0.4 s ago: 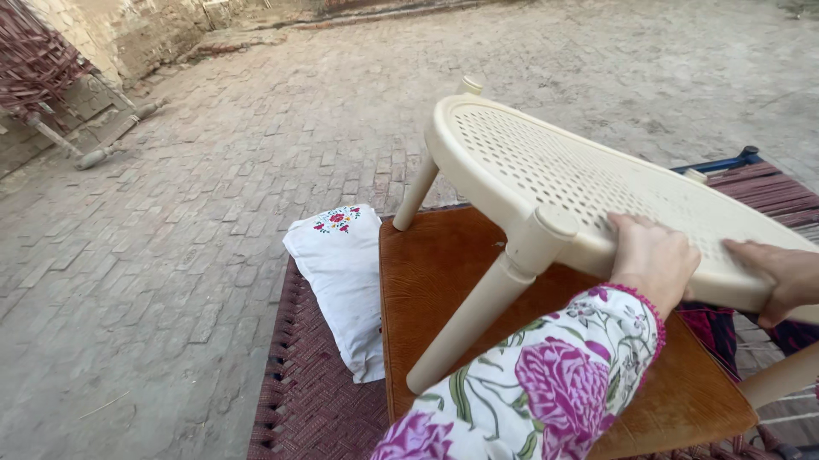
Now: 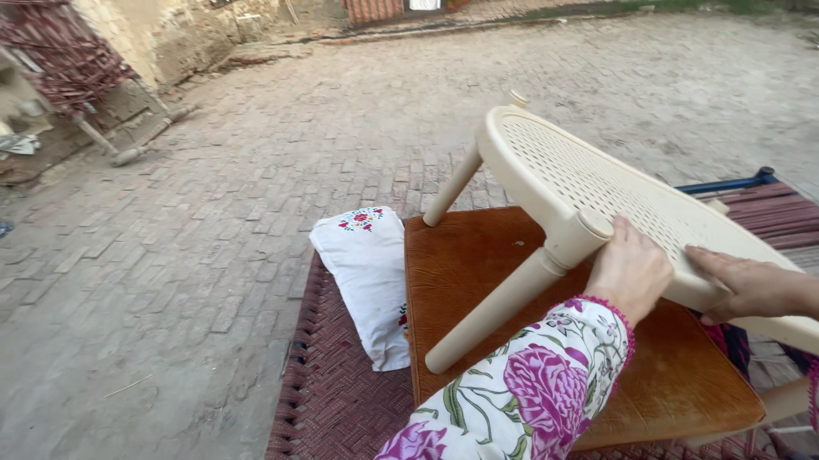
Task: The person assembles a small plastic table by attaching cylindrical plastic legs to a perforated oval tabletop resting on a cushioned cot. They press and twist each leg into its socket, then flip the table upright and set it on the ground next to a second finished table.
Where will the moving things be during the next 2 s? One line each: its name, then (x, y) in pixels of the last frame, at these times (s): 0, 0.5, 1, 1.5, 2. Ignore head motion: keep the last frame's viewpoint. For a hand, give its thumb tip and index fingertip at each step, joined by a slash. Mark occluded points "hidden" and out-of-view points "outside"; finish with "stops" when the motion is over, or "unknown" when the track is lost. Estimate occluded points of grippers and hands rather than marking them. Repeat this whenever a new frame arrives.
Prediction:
cream plastic table with perforated oval top: (621, 207) (656, 245) (758, 365) stops
left hand: (648, 275)/(643, 249) (596, 341)/(603, 270) (665, 351)/(667, 241) (741, 397)/(797, 260) outside/(798, 111)
right hand: (696, 322)/(679, 241) (628, 300)/(647, 246) outside outside unknown

